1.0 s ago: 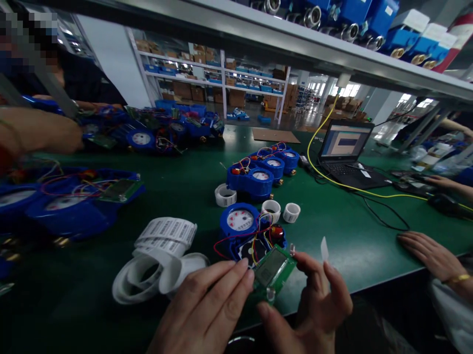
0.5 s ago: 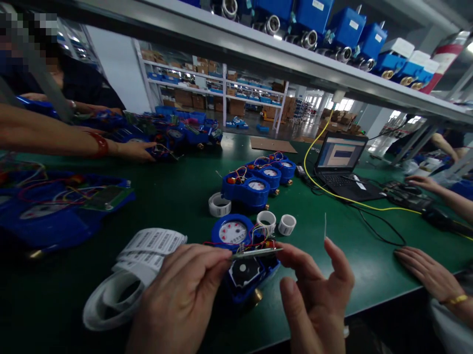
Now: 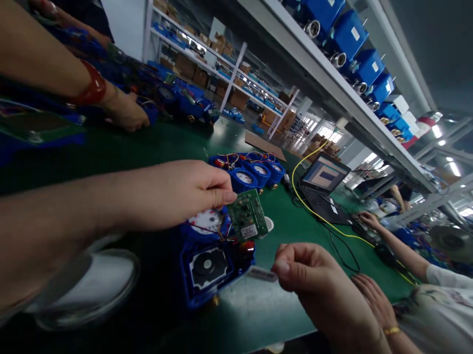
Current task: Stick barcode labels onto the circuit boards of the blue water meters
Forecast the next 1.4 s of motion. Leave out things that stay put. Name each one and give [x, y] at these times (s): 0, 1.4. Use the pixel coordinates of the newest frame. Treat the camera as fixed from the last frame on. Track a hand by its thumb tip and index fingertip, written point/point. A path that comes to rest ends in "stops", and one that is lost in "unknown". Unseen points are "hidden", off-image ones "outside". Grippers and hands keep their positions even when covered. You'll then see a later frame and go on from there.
green circuit board with display: [248, 216] [237, 223]
single barcode label: [262, 274] [236, 307]
left hand: [237, 198]/[216, 212] [206, 229]/[205, 227]
right hand: [275, 265]/[283, 279] [246, 306]/[247, 314]

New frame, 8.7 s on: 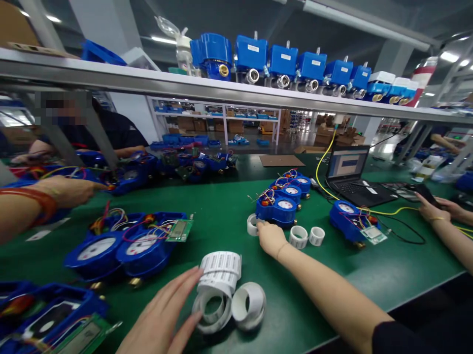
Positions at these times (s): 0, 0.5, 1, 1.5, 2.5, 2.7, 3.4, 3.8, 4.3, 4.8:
large loose roll of barcode labels: [217, 290] [217, 298] [206, 296] [190, 305] [171, 332] [169, 338] [153, 353] outside outside outside
small white label roll: [253, 225] [222, 234] stops
left hand: [197, 311]/[202, 275] [216, 288]/[223, 253] [202, 279]/[196, 261] [185, 320]/[180, 285] [157, 349]/[158, 321] [155, 350]/[160, 319] outside/[136, 330] outside/[137, 331] outside/[142, 329] outside/[139, 330]
right hand: [253, 236]/[255, 228] [228, 240]/[229, 233] outside/[177, 350] outside/[176, 353] [182, 352]/[195, 309] [189, 347]/[182, 319] [203, 338]/[176, 323] outside/[162, 346] [164, 351]/[179, 330] [177, 347]/[163, 344]

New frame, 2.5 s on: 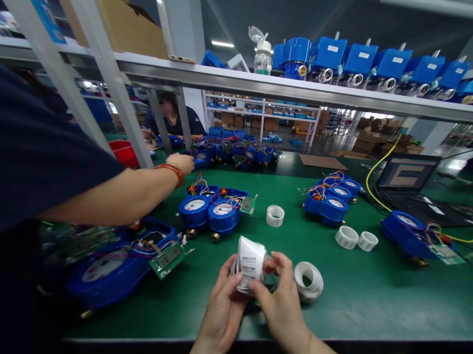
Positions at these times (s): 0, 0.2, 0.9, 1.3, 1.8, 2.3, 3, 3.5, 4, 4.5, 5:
large loose roll of barcode labels: [251, 265] [252, 268] [241, 274] [239, 278] [241, 278] [239, 282] hidden hidden [238, 246] stops
blue water meter: [326, 206] [326, 206] [326, 206] [326, 206] [326, 206] [326, 206] [326, 206] [315, 205] [306, 204] [286, 224] [284, 235]
left hand: [244, 272]/[237, 257] [243, 272]/[239, 256] [222, 267]/[227, 257] [228, 277]/[226, 258] [231, 273]/[230, 257] [238, 286]/[228, 258] unknown
right hand: [259, 281]/[271, 255] [266, 279]/[264, 256] [273, 278]/[256, 260] [255, 290]/[250, 270] [257, 272]/[258, 266] [259, 276]/[250, 269] [256, 292]/[258, 253] unknown

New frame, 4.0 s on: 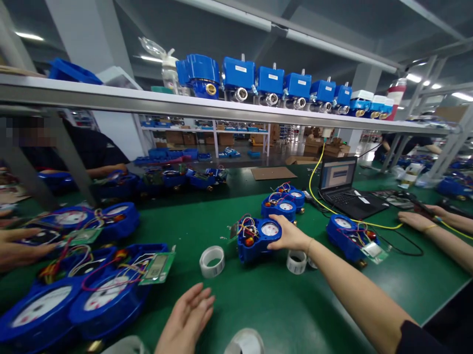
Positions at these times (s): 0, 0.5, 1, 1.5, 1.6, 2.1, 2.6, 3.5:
medium roll of barcode labels: [245, 343] [245, 343] [245, 343] outside outside outside [272, 349] outside
blue water meter: [258, 238] [232, 279] [226, 302] [221, 297] [223, 298] [222, 297] [225, 295] [227, 302]
right hand: [270, 231]/[268, 220] [261, 280]/[235, 236] [269, 342]/[258, 278] outside/[248, 320] outside/[249, 332] outside/[272, 316] [280, 352]/[279, 335] outside/[271, 351]

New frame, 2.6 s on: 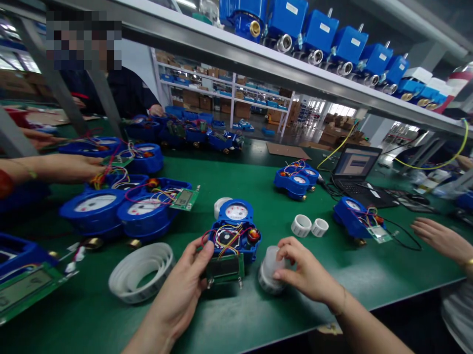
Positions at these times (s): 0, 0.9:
right hand: [275, 277]/[277, 266] [277, 289]/[271, 273]

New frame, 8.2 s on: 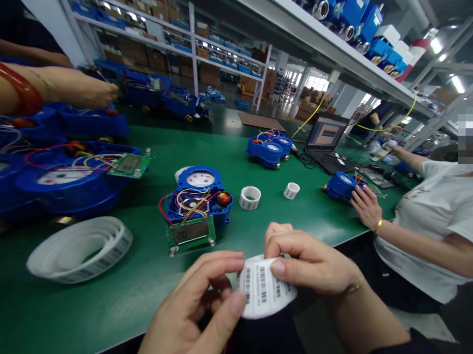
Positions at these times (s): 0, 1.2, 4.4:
medium roll of barcode labels: [265, 286] [223, 251] [223, 251]
right hand: [271, 265]/[276, 282] outside outside

